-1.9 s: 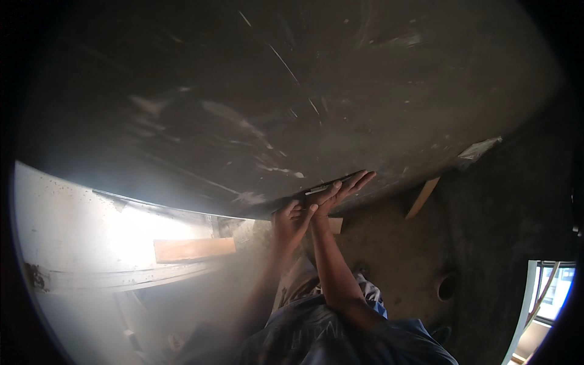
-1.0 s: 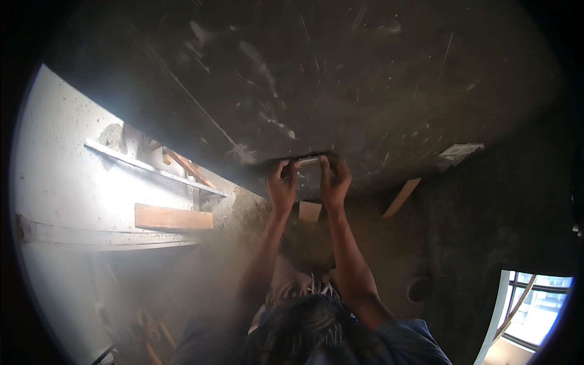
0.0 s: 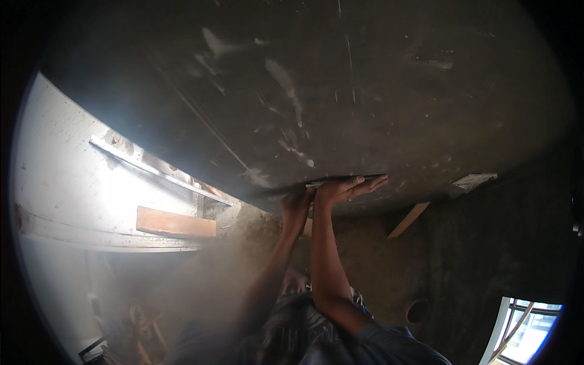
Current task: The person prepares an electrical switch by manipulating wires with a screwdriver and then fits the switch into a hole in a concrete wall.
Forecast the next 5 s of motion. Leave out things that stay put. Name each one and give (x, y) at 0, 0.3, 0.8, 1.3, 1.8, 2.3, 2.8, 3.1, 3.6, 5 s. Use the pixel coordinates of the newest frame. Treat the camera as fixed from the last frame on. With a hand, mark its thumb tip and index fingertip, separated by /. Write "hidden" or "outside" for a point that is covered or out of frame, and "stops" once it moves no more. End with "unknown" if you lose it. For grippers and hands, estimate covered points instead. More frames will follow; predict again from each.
left hand: (311, 188)/(311, 196) (308, 186)/(309, 188) (310, 188)/(306, 189) (307, 177)/(310, 185) (310, 178)/(304, 181) (312, 192)/(307, 191) (314, 187)/(310, 188) (313, 183)/(309, 186) (305, 178)/(316, 189) (307, 187)/(316, 190)
right hand: (366, 178)/(385, 176) (363, 175)/(384, 173) (364, 179)/(381, 180) (359, 175)/(376, 173) (342, 182)/(346, 183) (341, 188)/(343, 186) (342, 184)/(341, 183) (341, 177)/(342, 179) (340, 175)/(346, 181) (340, 187)/(339, 191)

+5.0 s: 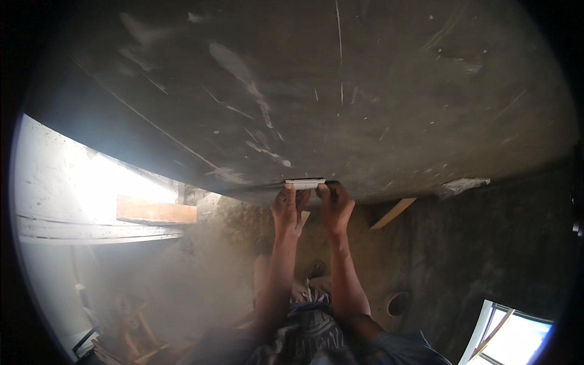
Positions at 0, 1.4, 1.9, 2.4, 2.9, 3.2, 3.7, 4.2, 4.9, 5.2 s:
white electrical switch: (305, 183) (308, 182) (306, 178) (308, 183) (313, 182) (314, 183) (313, 185) (315, 185) (320, 184) (327, 190)
left hand: (288, 184)/(299, 186) (301, 180)/(303, 187) (288, 170)/(301, 177) (291, 177)/(288, 177) (295, 181)/(296, 182) (298, 183)/(299, 176) (305, 186)/(303, 178) (321, 185)/(310, 175) (330, 187)/(318, 177) (326, 194)/(314, 183)
right hand: (324, 185)/(323, 189) (323, 180)/(327, 187) (323, 179)/(331, 178) (325, 190)/(329, 179) (327, 187)/(330, 178) (328, 189)/(332, 179) (328, 191)/(330, 184) (332, 184)/(331, 181) (339, 182)/(336, 173) (343, 193)/(342, 183)

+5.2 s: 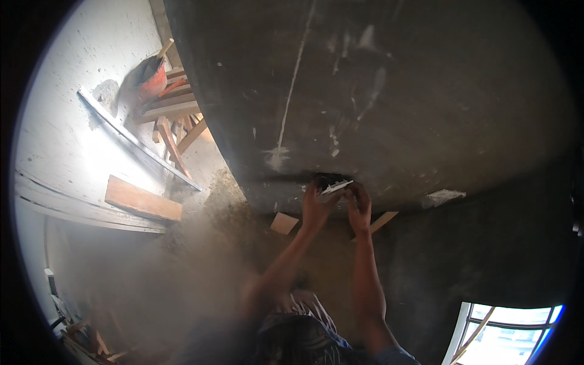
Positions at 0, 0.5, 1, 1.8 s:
left hand: (336, 191)/(326, 181) (314, 189)/(320, 185) stops
right hand: (350, 190)/(349, 183) (353, 189)/(351, 185) (353, 204)/(351, 200) (332, 248)/(328, 246)

